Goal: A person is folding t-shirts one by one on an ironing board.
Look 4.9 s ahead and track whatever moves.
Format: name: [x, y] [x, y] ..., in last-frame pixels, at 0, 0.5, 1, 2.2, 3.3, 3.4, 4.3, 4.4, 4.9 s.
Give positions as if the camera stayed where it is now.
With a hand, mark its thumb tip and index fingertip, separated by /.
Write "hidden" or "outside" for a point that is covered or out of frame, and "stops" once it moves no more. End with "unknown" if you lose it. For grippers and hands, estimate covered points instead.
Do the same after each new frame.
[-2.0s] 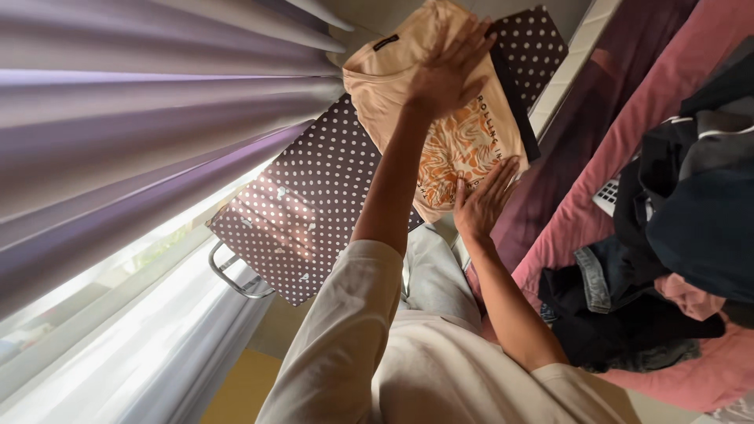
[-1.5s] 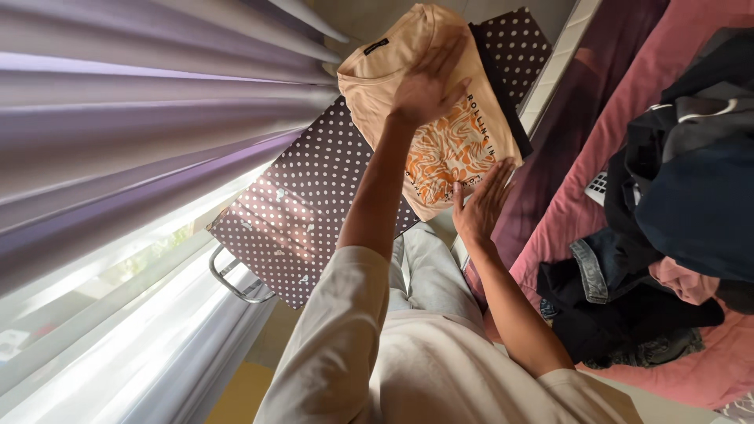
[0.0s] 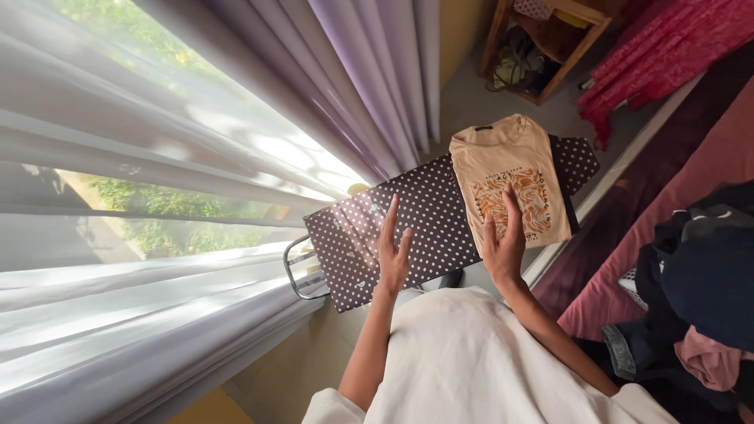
left hand: [410, 231]/[397, 200] [381, 234]/[368, 204] [377, 236]/[368, 206] [443, 272]/[455, 239] [568, 397]/[592, 368] [581, 411]/[607, 382] outside outside outside
right hand: [490, 217]/[506, 192] [475, 218]/[482, 193] [471, 222]/[473, 197] [529, 335]/[547, 315] outside outside outside outside outside

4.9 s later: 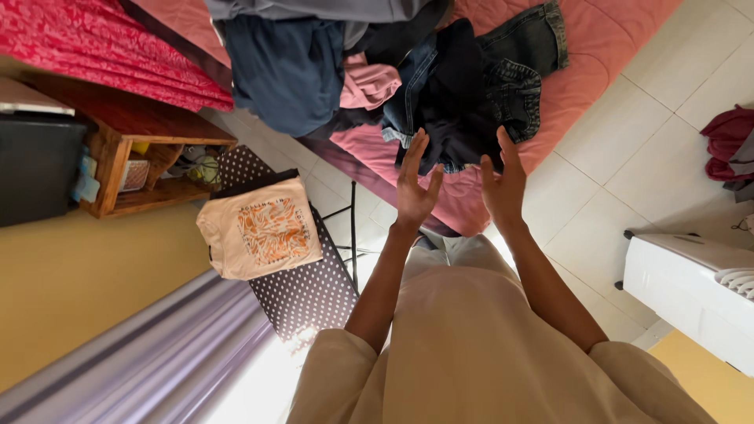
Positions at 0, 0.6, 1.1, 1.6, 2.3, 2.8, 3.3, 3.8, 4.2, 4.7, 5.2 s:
black leggings: [456, 106] [456, 106] [456, 100] [450, 113] [422, 157] [377, 197] [335, 257] [301, 314] [292, 357] [290, 391] [301, 393]
left hand: [437, 163]/[426, 137] [465, 134]/[443, 97] [463, 137]/[449, 115] [444, 151]/[432, 143] [407, 182]/[390, 178] [342, 236]/[329, 235] [288, 319]/[278, 321] [261, 391]/[254, 396] outside outside outside
right hand: [489, 156]/[501, 129] [454, 141]/[483, 99] [456, 153]/[475, 111] [447, 169]/[457, 129] [420, 204]/[425, 162] [375, 240]/[374, 205] [320, 302]/[309, 277] [278, 371]/[263, 354] [261, 415]/[243, 402] outside outside/[254, 420]

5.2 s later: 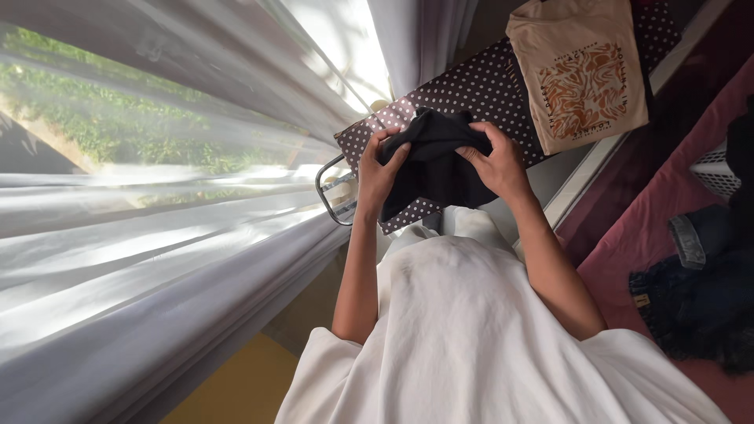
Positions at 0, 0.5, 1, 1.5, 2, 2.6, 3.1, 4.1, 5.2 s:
black leggings: [436, 159] [432, 158] [429, 160] [426, 160] [420, 161] [421, 160] [422, 161] [386, 189] [386, 183]
left hand: [409, 146]/[398, 131] [404, 140]/[391, 129] [404, 153]/[388, 131] [408, 169]/[399, 151] [441, 188]/[431, 144] [454, 175]/[468, 141] [456, 178]/[456, 148] [352, 226]/[336, 228] [330, 225]/[310, 230]
right hand: [459, 144]/[470, 126] [450, 124]/[448, 131] [443, 130]/[442, 133] [450, 127]/[453, 121] [461, 134]/[458, 114] [483, 161]/[483, 148] [471, 143]/[463, 148] [421, 175]/[427, 148] [457, 163]/[460, 151]

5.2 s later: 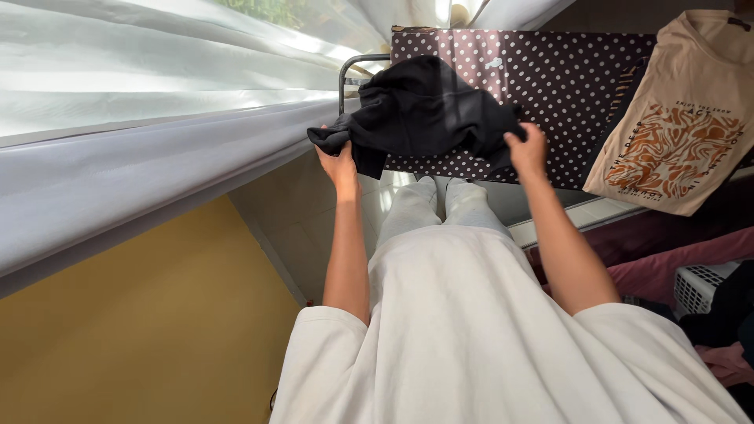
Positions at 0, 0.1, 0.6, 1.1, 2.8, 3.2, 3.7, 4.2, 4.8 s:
black leggings: [426, 115] [440, 114] [511, 124] [526, 121] [584, 118] [588, 119] [588, 121] [577, 132] [581, 132]
left hand: [346, 133]/[320, 123] [347, 129]/[321, 121] [382, 116]/[378, 110] [370, 66]/[376, 72] [463, 118]/[457, 84] [449, 123]/[434, 93] [426, 141]/[407, 147] [389, 142]/[379, 148] [424, 68]/[440, 33]
right hand: [505, 134]/[517, 123] [534, 126]/[550, 116] [663, 122]/[670, 115] [691, 115]/[705, 117] outside outside [750, 160]/[732, 162] [739, 141]/[739, 140] [740, 125]/outside

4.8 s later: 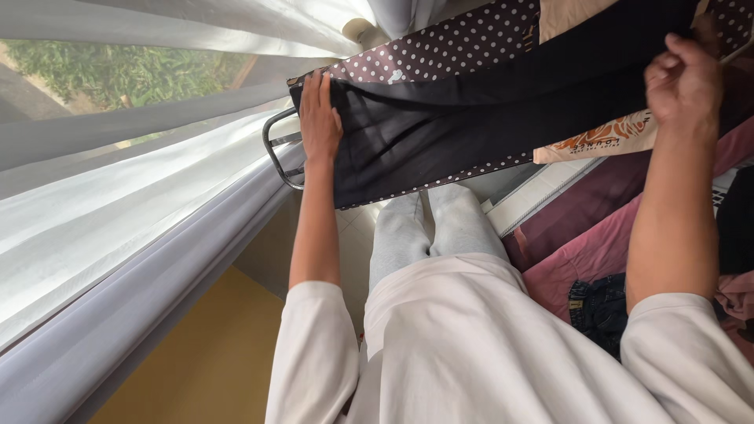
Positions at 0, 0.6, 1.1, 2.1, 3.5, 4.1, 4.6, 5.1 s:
black leggings: [501, 112] [491, 104] [514, 111] [524, 117] [516, 108] [547, 112] [553, 104] [546, 114]
left hand: [327, 110]/[325, 75] [310, 102]/[317, 92] [325, 175]/[335, 166] [361, 197]/[363, 184] [391, 155]/[372, 136] [539, 151]/[543, 115] [575, 141]/[592, 107] [575, 141]/[585, 109]

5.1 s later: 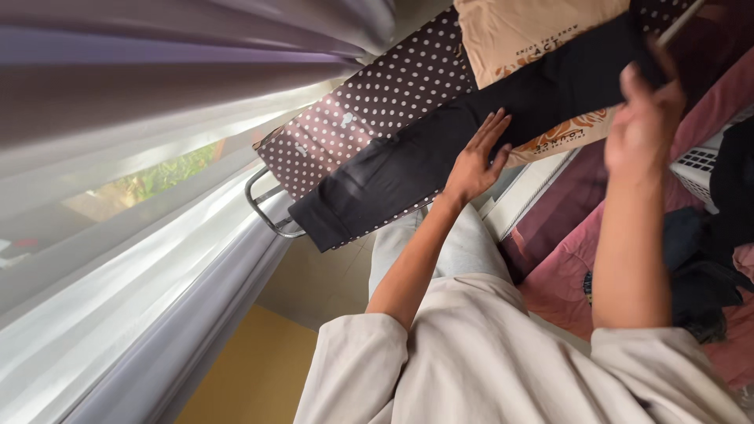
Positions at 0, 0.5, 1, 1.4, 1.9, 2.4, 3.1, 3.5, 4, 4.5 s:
black leggings: [471, 132] [403, 174] [395, 179] [393, 179] [389, 183] [387, 183] [388, 182] [390, 185] [340, 216] [336, 221]
left hand: [512, 151]/[512, 117] [377, 171]/[414, 168] [403, 168]/[397, 160] [397, 174]/[388, 169] [424, 183]/[400, 163] [434, 186]/[400, 162] [422, 196]/[392, 178] [421, 193]/[393, 171] [340, 208]/[361, 187] [333, 215]/[336, 214]
right hand: [629, 68]/[651, 39] [426, 188]/[420, 178] [424, 190]/[414, 171] [433, 164]/[432, 136] [422, 162]/[422, 133] [422, 158]/[424, 126] [471, 141]/[481, 117] [471, 142]/[477, 136] [386, 214]/[391, 199] [359, 217]/[346, 204]

